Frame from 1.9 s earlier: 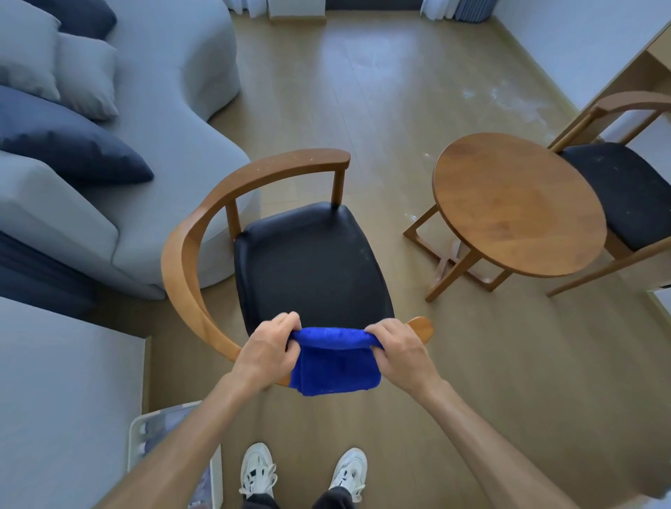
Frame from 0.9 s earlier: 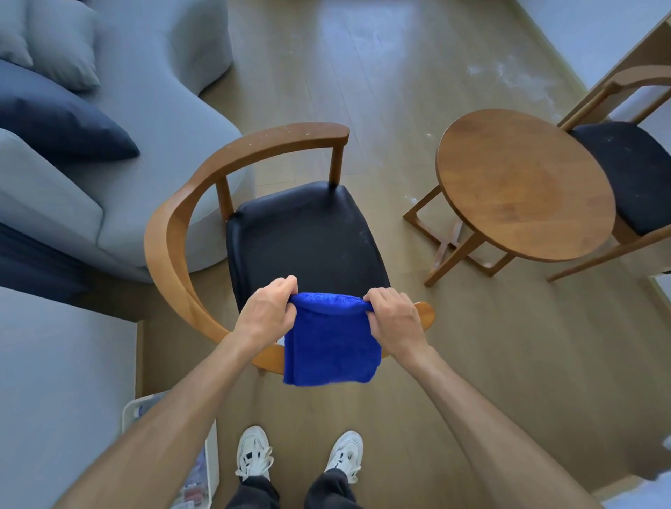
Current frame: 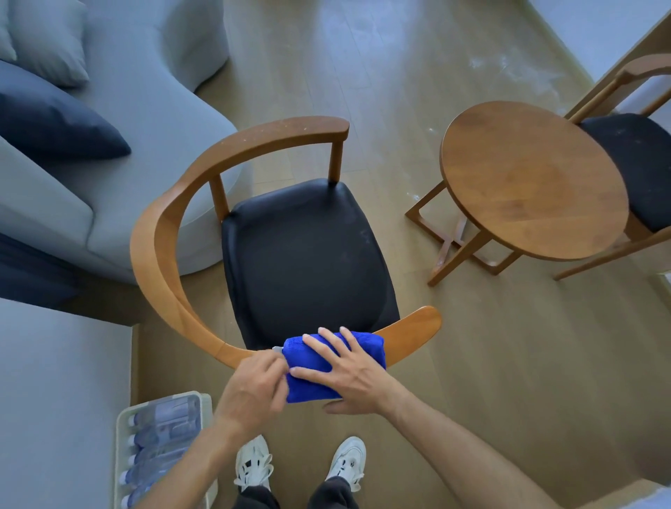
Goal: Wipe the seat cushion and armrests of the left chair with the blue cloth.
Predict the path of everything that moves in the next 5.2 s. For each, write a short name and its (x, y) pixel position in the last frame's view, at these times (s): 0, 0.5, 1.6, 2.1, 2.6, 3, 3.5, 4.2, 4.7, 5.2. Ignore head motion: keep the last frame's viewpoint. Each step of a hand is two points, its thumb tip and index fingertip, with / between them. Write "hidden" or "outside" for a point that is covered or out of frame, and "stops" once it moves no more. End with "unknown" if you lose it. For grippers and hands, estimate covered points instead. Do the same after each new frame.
blue cloth: (331, 362) (406, 334) (360, 341) (337, 343) (227, 334) (161, 245) (169, 196) (284, 129) (230, 141) (352, 129)
left hand: (280, 375)/(283, 381) (212, 322)/(201, 321) (210, 295)/(197, 295) (209, 295)/(200, 297) (176, 284)/(176, 268) (114, 305)/(111, 296) (154, 232)/(146, 227) (194, 179)/(176, 168) (194, 182)/(178, 178) (195, 202)/(178, 194)
right hand: (326, 401)/(297, 364) (404, 338)/(406, 313) (348, 343)/(356, 326) (328, 350)/(320, 340) (218, 313)/(224, 311) (161, 257)/(142, 235) (147, 192)/(145, 184) (274, 123)/(278, 113) (217, 144)/(221, 134) (348, 114)/(355, 113)

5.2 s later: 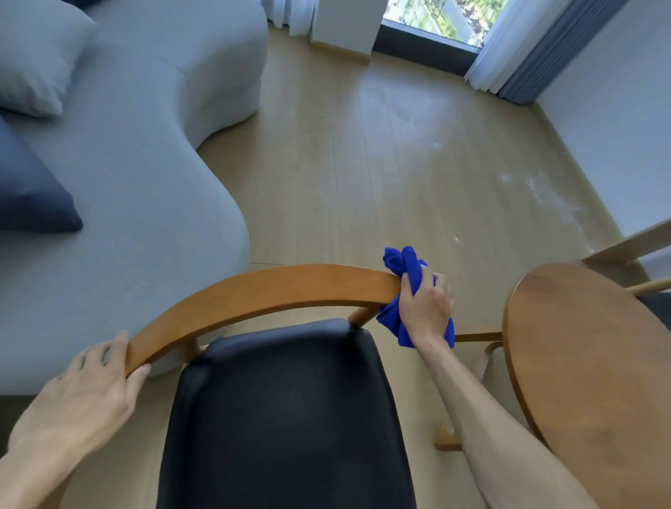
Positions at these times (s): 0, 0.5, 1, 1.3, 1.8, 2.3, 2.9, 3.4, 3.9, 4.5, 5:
blue cloth: (411, 297) (227, 293) (367, 280) (162, 315) (393, 297) (335, 413) (321, 393) (334, 399) (324, 402) (330, 405) (321, 419)
left hand: (138, 367)/(115, 342) (118, 377)/(98, 351) (138, 360)/(114, 330) (133, 373)/(111, 369) (147, 360)/(123, 353) (161, 372)/(154, 320) (198, 366)/(191, 307) stops
right hand: (411, 277)/(420, 274) (221, 309)/(216, 284) (344, 268)/(353, 259) (140, 337)/(145, 318) (391, 285)/(404, 276) (313, 442)/(328, 403) (338, 424)/(329, 392) (339, 391)/(329, 382) (325, 410)/(348, 380) (361, 424)/(346, 409) (360, 384)/(364, 363)

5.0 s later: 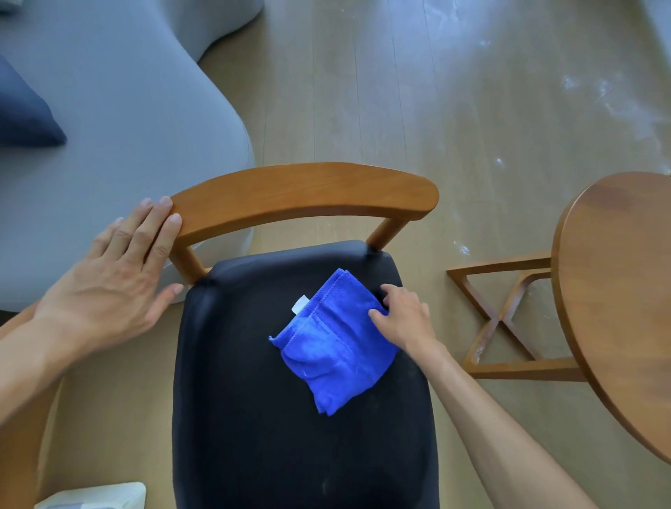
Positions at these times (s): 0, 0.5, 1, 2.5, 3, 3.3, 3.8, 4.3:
blue cloth: (334, 342) (317, 347) (304, 369) (236, 413) (337, 442) (281, 459) (249, 389) (220, 324)
right hand: (376, 308)/(382, 287) (366, 343)/(356, 344) (310, 382)/(304, 347) (259, 419)/(231, 409) (344, 461)/(327, 441) (310, 450)/(270, 456) unknown

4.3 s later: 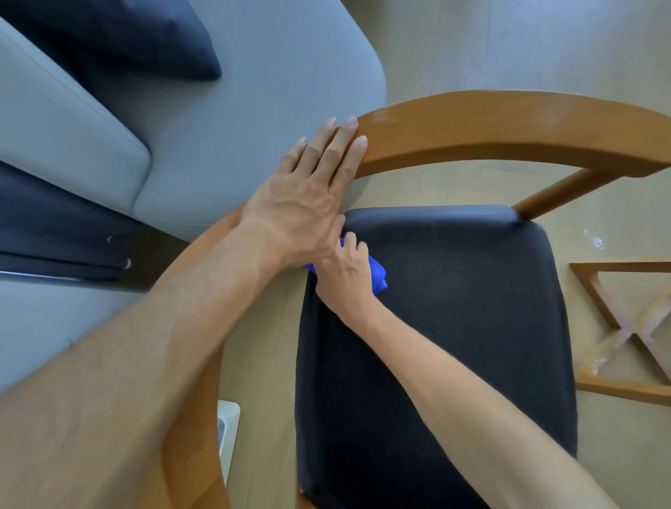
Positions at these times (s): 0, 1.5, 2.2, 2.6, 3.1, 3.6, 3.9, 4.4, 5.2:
blue cloth: (356, 271) (446, 341) (443, 315) (387, 395) (386, 472) (525, 315) outside (512, 261) (507, 333)
right hand: (344, 277)/(329, 257) (453, 380)/(445, 342) (447, 346)/(441, 312) (396, 380)/(379, 383) (383, 489)/(400, 464) (559, 352)/(543, 314) outside (513, 264)/(534, 239) (498, 359)/(514, 323)

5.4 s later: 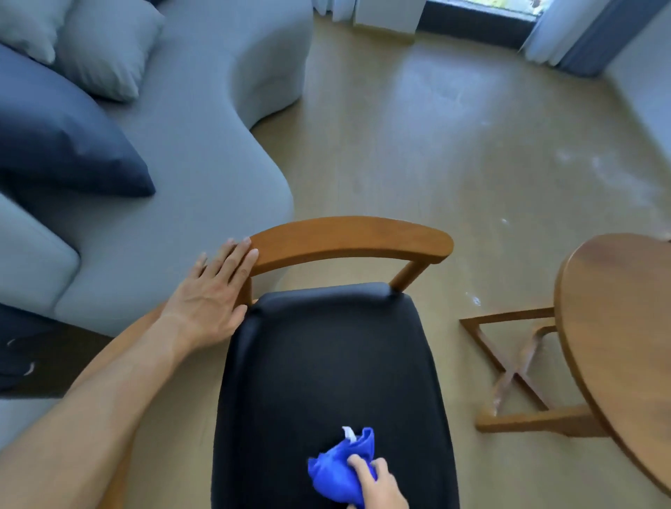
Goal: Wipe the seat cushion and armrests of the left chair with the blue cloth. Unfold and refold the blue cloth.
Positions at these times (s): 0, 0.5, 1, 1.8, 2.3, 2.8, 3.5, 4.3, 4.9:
blue cloth: (343, 470) (416, 478) hidden hidden hidden hidden hidden hidden hidden
left hand: (248, 301)/(248, 245) (315, 403)/(316, 319) unknown
right hand: (341, 493)/(348, 465) (415, 506)/(424, 439) unknown

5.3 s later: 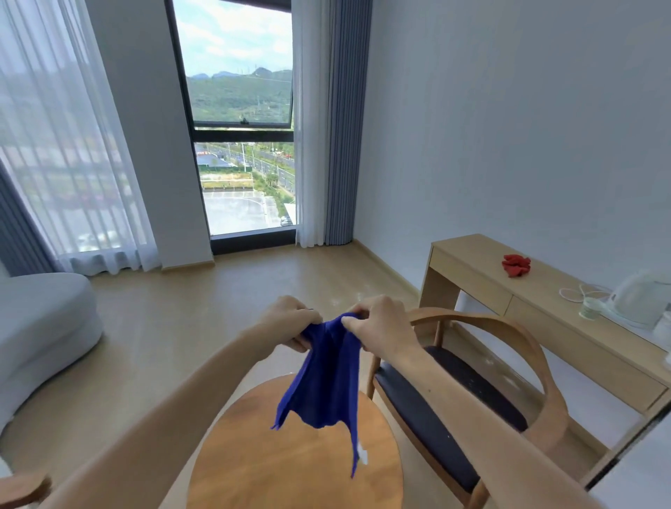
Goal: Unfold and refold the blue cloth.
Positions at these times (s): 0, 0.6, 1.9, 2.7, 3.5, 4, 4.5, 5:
blue cloth: (326, 378) (346, 406) (355, 360) (371, 425) (391, 366) (373, 390) (373, 432) (397, 439)
left hand: (315, 321)/(316, 333) (318, 337)/(343, 333) (305, 299)/(315, 302) (350, 333)/(357, 328) (303, 359)/(305, 365) (294, 352)/(293, 363) (352, 384)/(352, 391) (354, 381)/(375, 392)
right hand: (344, 315)/(342, 321) (344, 325)/(342, 318) (410, 308)/(405, 303) (356, 326)/(359, 318) (480, 301)/(482, 301) (477, 341)/(474, 340) (398, 385)/(395, 379) (393, 408)/(386, 381)

